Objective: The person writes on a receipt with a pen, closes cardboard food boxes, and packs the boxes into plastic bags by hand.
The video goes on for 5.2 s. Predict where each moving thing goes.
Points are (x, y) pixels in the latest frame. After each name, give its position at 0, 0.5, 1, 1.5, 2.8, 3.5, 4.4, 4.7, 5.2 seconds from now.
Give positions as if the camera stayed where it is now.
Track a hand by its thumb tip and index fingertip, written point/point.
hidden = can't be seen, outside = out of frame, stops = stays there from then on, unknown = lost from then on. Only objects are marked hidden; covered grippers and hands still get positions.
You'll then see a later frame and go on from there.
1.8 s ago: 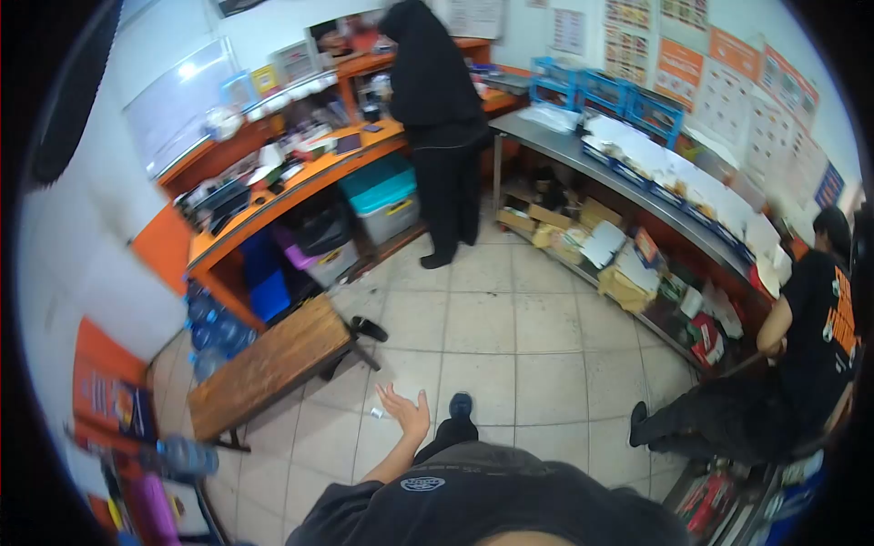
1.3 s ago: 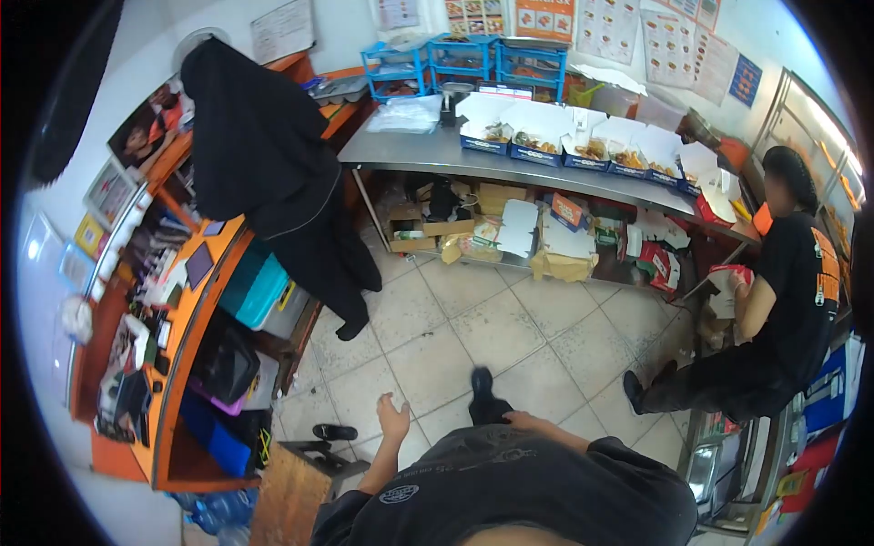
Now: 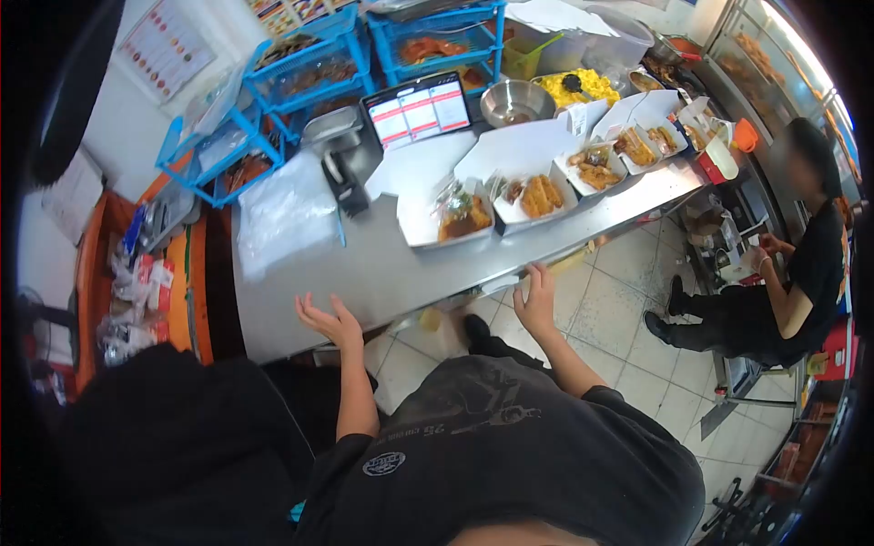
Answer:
clear plastic bag: (289, 213) (289, 213) (289, 213) (289, 213) (289, 213) (289, 213) (273, 222) (279, 222) (220, 172)
left hand: (331, 297)/(311, 295) (365, 280)/(358, 274) (364, 284)/(352, 274) (379, 273)/(365, 267) (341, 264)/(334, 261) (283, 232)/(274, 224) (261, 229)/(249, 220) (291, 227)/(268, 215) (197, 203)/(191, 190)
right hand: (520, 283)/(525, 270) (503, 256)/(507, 255) (504, 259)/(509, 260) (528, 271)/(533, 279) (490, 304)/(484, 308) (350, 271)/(350, 277) (270, 219)/(277, 219) (240, 199)/(252, 202) (190, 118)/(206, 141)

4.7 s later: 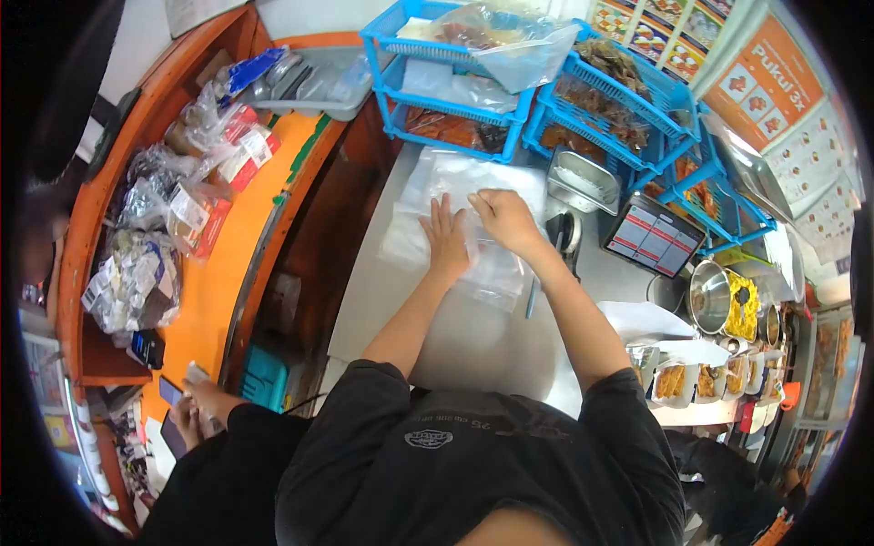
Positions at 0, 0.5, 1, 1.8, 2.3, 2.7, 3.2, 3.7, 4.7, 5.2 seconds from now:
clear plastic bag: (471, 232) (603, 276) (616, 318) (549, 343) (600, 380) (576, 392) (616, 345) (565, 379) (531, 348) (512, 366)
left hand: (479, 247)/(464, 214) (444, 182)/(425, 136) (611, 342)/(641, 327) (531, 371)/(539, 315) (503, 346)/(500, 342) (573, 405)/(560, 404) (467, 303)/(455, 308) (393, 329)/(400, 359) (510, 322)/(514, 323) (460, 345)/(457, 339)
right hand: (474, 199)/(481, 210) (726, 266)/(691, 301) (676, 286)/(651, 270) (601, 375)/(591, 384) (610, 378)/(606, 391) (580, 389)/(581, 396) (720, 377)/(713, 368) (661, 401)/(651, 395) (656, 321)/(658, 314) (563, 360)/(556, 342)

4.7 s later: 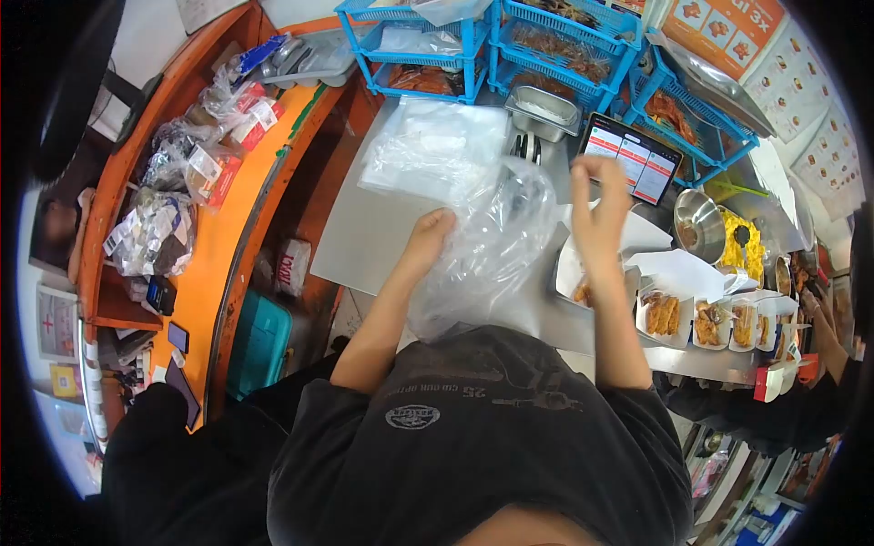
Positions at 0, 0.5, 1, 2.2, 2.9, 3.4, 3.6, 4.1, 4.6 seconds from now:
clear plastic bag: (485, 248) (464, 263) (456, 259) (382, 206) stops
left hand: (456, 216)/(464, 221) (401, 226)/(394, 216) (414, 281)/(403, 231) (437, 230)/(430, 205) stops
right hand: (575, 172)/(579, 167) (528, 273)/(520, 254) (520, 279)/(509, 248) (505, 308)/(516, 309) stops

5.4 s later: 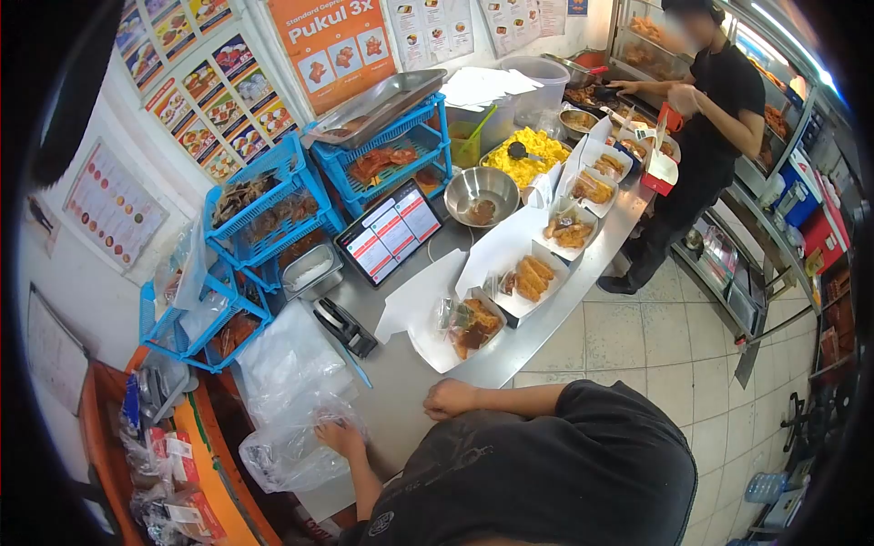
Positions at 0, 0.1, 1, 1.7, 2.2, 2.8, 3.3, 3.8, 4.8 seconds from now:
clear plastic bag: (299, 445) (299, 445) (299, 445) (299, 445) (299, 445) (299, 445) (299, 445) (299, 445) (324, 441)
left hand: (344, 421)/(321, 412) (345, 420)/(321, 412) (344, 420)/(322, 413) (343, 418)/(323, 411) (343, 419)/(322, 413) (343, 420)/(322, 412) (344, 419)/(323, 412) (341, 417)/(321, 408) (367, 434)/(349, 431)

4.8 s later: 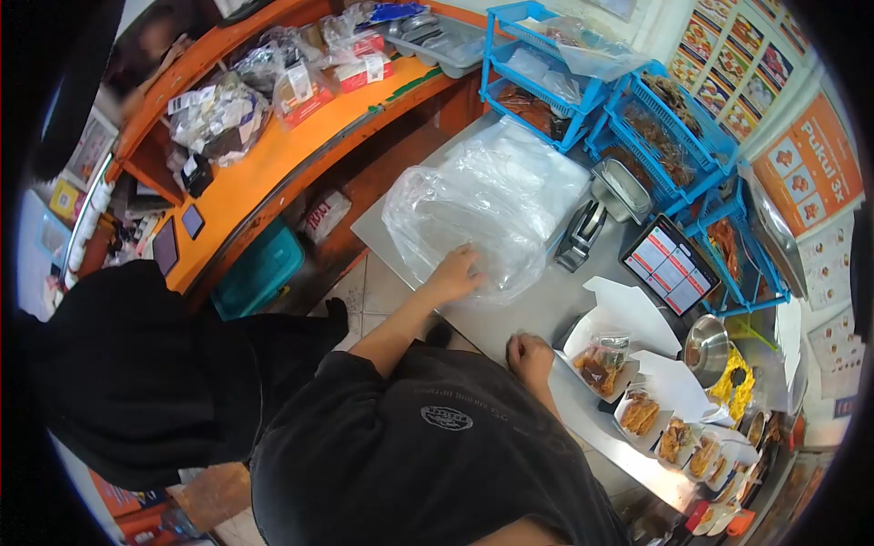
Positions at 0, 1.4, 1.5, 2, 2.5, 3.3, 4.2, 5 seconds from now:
clear plastic bag: (462, 232) (459, 223) (460, 225) (458, 214) (363, 124) (332, 107) (531, 140) (539, 156)
left hand: (481, 278)/(478, 258) (432, 243)/(448, 204) (445, 234)/(452, 212) (452, 210)/(461, 205) (323, 94)/(321, 86) (360, 113)/(359, 115) (514, 144)/(521, 146) (538, 171)/(548, 151)
right hand: (516, 337)/(521, 346) (476, 241)/(488, 231) (525, 265)/(530, 266) (527, 309)/(527, 313) stops

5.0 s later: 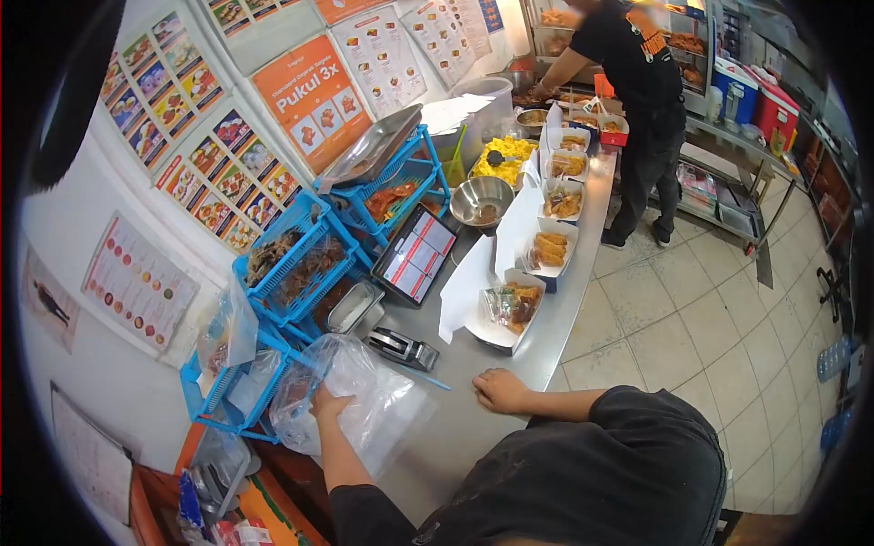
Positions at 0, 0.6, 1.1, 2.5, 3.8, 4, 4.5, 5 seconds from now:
left hand: (347, 393)/(326, 383) (454, 427)/(436, 411) (461, 428)/(442, 413) (459, 429)/(441, 413) stops
right hand: (480, 395)/(481, 387) (480, 395)/(483, 387) (480, 394)/(483, 388) (480, 394)/(483, 387) (502, 402)/(510, 402) (506, 412)/(510, 401) stops

